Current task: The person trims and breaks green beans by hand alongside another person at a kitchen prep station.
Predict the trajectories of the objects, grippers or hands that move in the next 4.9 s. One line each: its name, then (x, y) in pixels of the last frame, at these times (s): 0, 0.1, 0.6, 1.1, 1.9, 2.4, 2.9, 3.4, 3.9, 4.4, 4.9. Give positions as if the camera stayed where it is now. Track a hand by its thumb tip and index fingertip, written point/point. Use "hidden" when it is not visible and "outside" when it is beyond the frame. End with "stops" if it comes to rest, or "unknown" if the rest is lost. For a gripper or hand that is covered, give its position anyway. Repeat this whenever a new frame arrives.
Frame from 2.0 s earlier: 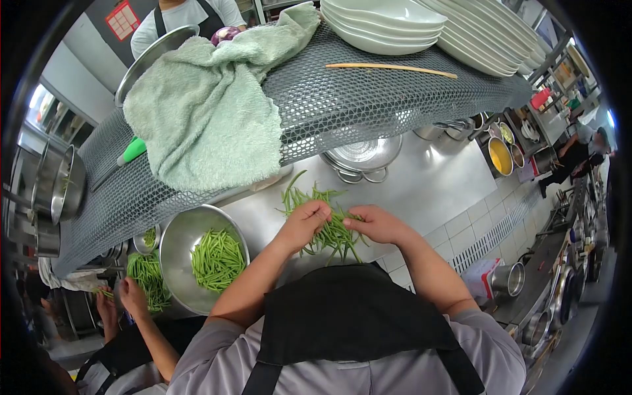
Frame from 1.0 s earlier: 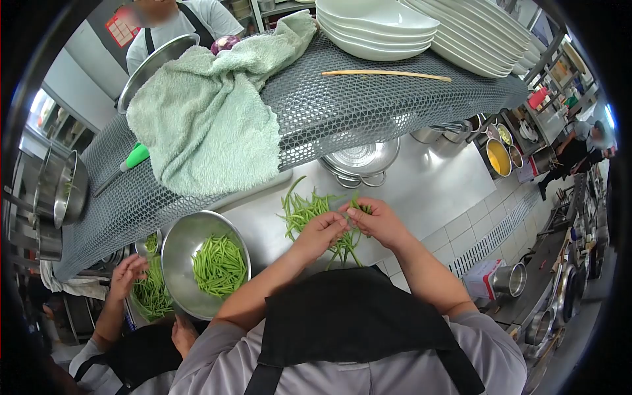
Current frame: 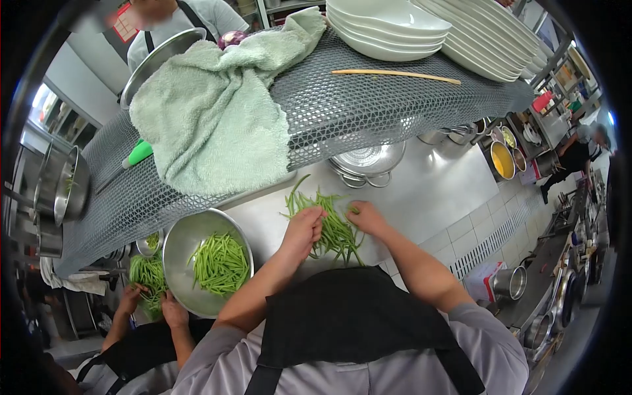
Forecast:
handful of green bean pieces: (354, 210) (359, 203) (391, 257) (390, 267) (392, 287) (394, 289) (396, 291) (398, 293) (433, 294) (438, 253) (347, 215)
single green bean: hidden hidden hidden hidden (384, 262) (384, 262) (390, 274) (398, 289) hidden hidden hidden
left hand: (317, 207)/(323, 214) (321, 207)/(328, 211) (325, 210)/(331, 214) (360, 211)/(360, 221) (450, 222)/(444, 225) (435, 213)/(433, 203) unknown
right hand: (346, 213)/(352, 211) (350, 206)/(355, 209) (391, 238)/(390, 250) (385, 262)/(376, 269) (392, 286)/(390, 287) (389, 264)/(387, 263) unknown

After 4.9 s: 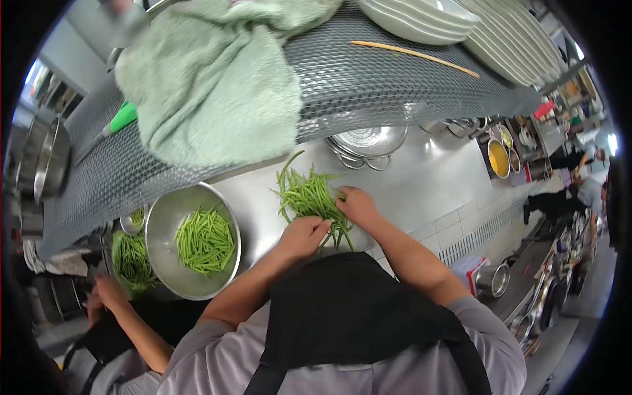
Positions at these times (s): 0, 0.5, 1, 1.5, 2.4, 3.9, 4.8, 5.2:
handful of green bean pieces: (341, 196) (363, 207) (374, 197) (412, 184) (432, 181) hidden hidden hidden
left hand: (327, 220)/(316, 232) (345, 204)/(339, 204) (347, 184)/(351, 192) (370, 196)/(371, 206) (406, 195)/(407, 206) (279, 248)/(277, 262) (292, 197)/(288, 213) (310, 204)/(317, 216)
right hand: (338, 199)/(343, 195) (360, 210)/(362, 204) (364, 199)/(366, 198) (404, 186)/(405, 189) (427, 182)/(424, 186) (232, 196)/(236, 181) (363, 207)/(359, 199) (372, 202)/(371, 193)

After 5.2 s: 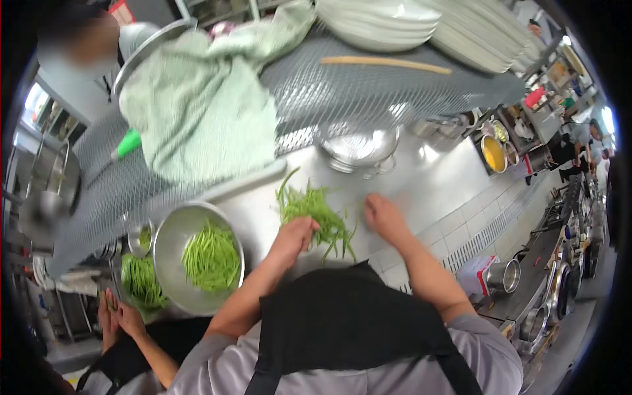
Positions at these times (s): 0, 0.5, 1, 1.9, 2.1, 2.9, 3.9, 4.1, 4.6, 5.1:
left hand: (307, 217)/(315, 228) (322, 217)/(326, 232) (324, 229)/(323, 237) (303, 214)/(305, 221) (304, 221)/(306, 230) (321, 216)/(318, 227) (365, 188)/(364, 199) (382, 185)/(380, 196) (359, 189)/(354, 198) (319, 196)/(314, 209)
right hand: (367, 211)/(366, 202) (349, 227)/(349, 220) (345, 233)/(347, 227) (333, 223)/(333, 226) (335, 220)/(334, 227) (355, 212)/(354, 216) (375, 213)/(373, 210) (383, 202)/(376, 202) (356, 224)/(351, 217) (365, 213)/(363, 211)

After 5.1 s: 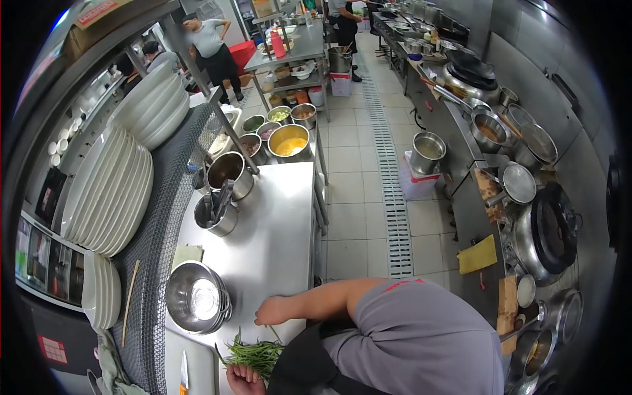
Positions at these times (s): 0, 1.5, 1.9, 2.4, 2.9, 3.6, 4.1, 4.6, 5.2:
small bunch of green beans: hidden (248, 337) (246, 334) (251, 319) (257, 328) (265, 338) (252, 344) (219, 324) (239, 373)
left hand: (227, 358)/(234, 366) (247, 336)/(254, 341) (250, 339)/(252, 339) (230, 349)/(238, 355) (230, 359)/(241, 364) (255, 343)/(261, 345) (241, 351)/(246, 360) (234, 361)/(245, 361) (236, 376)/(240, 376)
right hand: (266, 321)/(266, 319) (251, 339)/(255, 339) (241, 334)/(246, 334) (237, 319)/(242, 322) (276, 315)/(275, 314) (268, 335)/(264, 330) (258, 339)/(258, 334) (220, 328)/(223, 328) (240, 379)/(241, 372)

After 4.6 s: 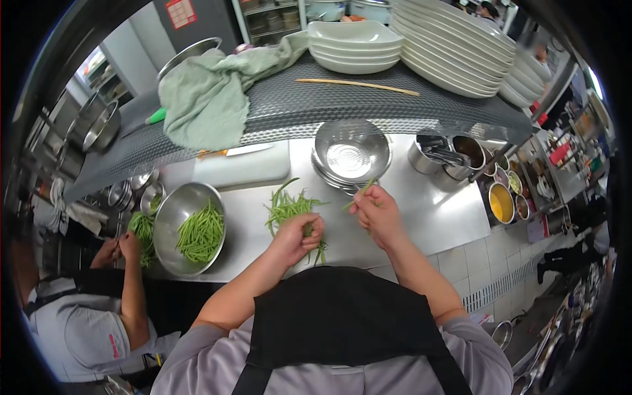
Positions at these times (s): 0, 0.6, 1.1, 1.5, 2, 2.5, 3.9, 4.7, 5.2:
small bunch of green beans: (361, 194) (299, 222) (198, 215) hidden hidden hidden hidden hidden hidden
left hand: (314, 215)/(318, 227) (292, 218)/(292, 222) (246, 265)/(247, 273) (249, 271)/(248, 283) (399, 289)/(386, 299) (489, 301)/(479, 309) (541, 291)/(536, 295) (530, 283)/(524, 285) (528, 291)/(522, 294)
right hand: (357, 195)/(358, 198) (294, 225)/(303, 225) (195, 209)/(200, 209) (271, 255)/(278, 230) (416, 334)/(419, 324) outside/(497, 387) unknown

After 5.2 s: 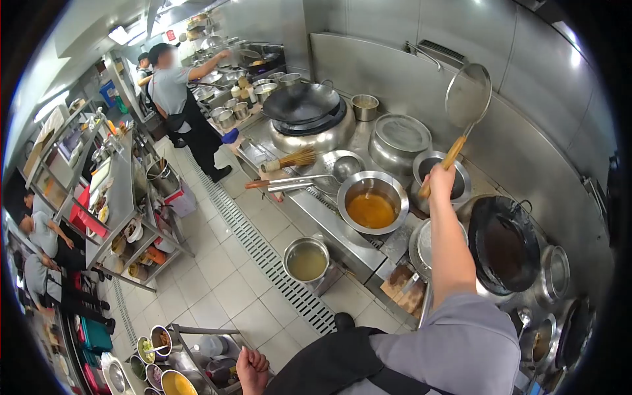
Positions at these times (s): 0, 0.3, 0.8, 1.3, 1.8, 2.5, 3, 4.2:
wire mesh skimmer with wooden handle: (466, 103) (467, 162) (447, 182) (448, 181) (448, 181) (448, 181) (448, 181) hidden
left hand: (239, 346)/(248, 358) (237, 336)/(244, 351) (233, 376)/(241, 389) outside outside outside unknown
right hand: (435, 165)/(440, 159) (435, 226)/(438, 224) (442, 234)/(428, 236) (331, 342)/(331, 339) (348, 371)/(347, 368) outside outside unknown

